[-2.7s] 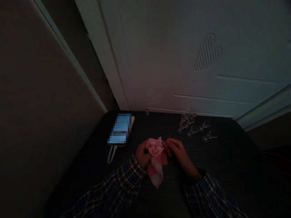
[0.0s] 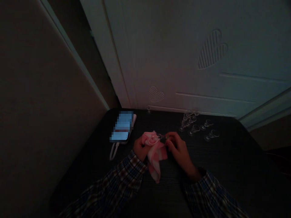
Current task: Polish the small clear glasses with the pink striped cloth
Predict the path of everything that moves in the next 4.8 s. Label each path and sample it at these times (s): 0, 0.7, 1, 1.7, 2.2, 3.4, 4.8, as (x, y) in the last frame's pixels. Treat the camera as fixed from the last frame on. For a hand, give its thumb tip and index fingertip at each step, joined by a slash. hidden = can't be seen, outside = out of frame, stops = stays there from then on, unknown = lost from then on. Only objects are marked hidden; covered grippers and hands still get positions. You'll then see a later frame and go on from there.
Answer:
left hand: (156, 142)/(155, 136) (157, 142)/(156, 138) (157, 142)/(156, 137) (157, 143)/(156, 137) (157, 144)/(157, 139) (160, 147)/(160, 140) (163, 149)/(153, 132)
right hand: (166, 142)/(166, 138) (166, 142)/(165, 140) (165, 144)/(165, 136) (165, 144)/(165, 138) (165, 143)/(162, 144) (163, 148)/(163, 149) (164, 147)/(163, 148)

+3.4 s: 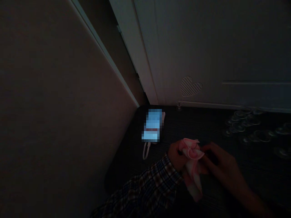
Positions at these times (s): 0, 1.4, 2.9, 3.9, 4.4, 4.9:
small clear stemmed glass: hidden (206, 148) hidden (198, 146) (202, 148) (205, 145)
left hand: (200, 156)/(198, 145) (204, 160)/(188, 134) (202, 158)/(196, 144) (200, 154)/(195, 139) (200, 153)/(196, 141) (194, 150)/(195, 147)

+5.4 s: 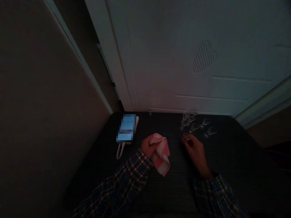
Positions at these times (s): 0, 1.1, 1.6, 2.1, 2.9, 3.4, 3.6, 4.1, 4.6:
pink striped cloth: (161, 153) (160, 154) (154, 149) (155, 148) (162, 158) (163, 159) (163, 151) (162, 142) (161, 143)
small clear stemmed glass: (186, 137) (190, 128) stops
small clear stemmed glass: (151, 111) (151, 111) (150, 112) (154, 113) (165, 141) (165, 143) (168, 140) stops
left hand: (161, 142)/(162, 139) (158, 142)/(158, 134) (153, 138)/(152, 136) (151, 135)/(153, 135) (163, 142)/(162, 133) (164, 145)/(166, 133) (159, 140)/(161, 128) (164, 145)/(164, 134) (164, 144)/(162, 137)
right hand: (184, 138)/(183, 138) (180, 138)/(175, 134) (156, 121)/(149, 115) (159, 121)/(152, 115) (171, 146)/(169, 147) (168, 146)/(168, 145) (171, 143)/(171, 141) (171, 146)/(168, 145) (172, 144)/(171, 139)

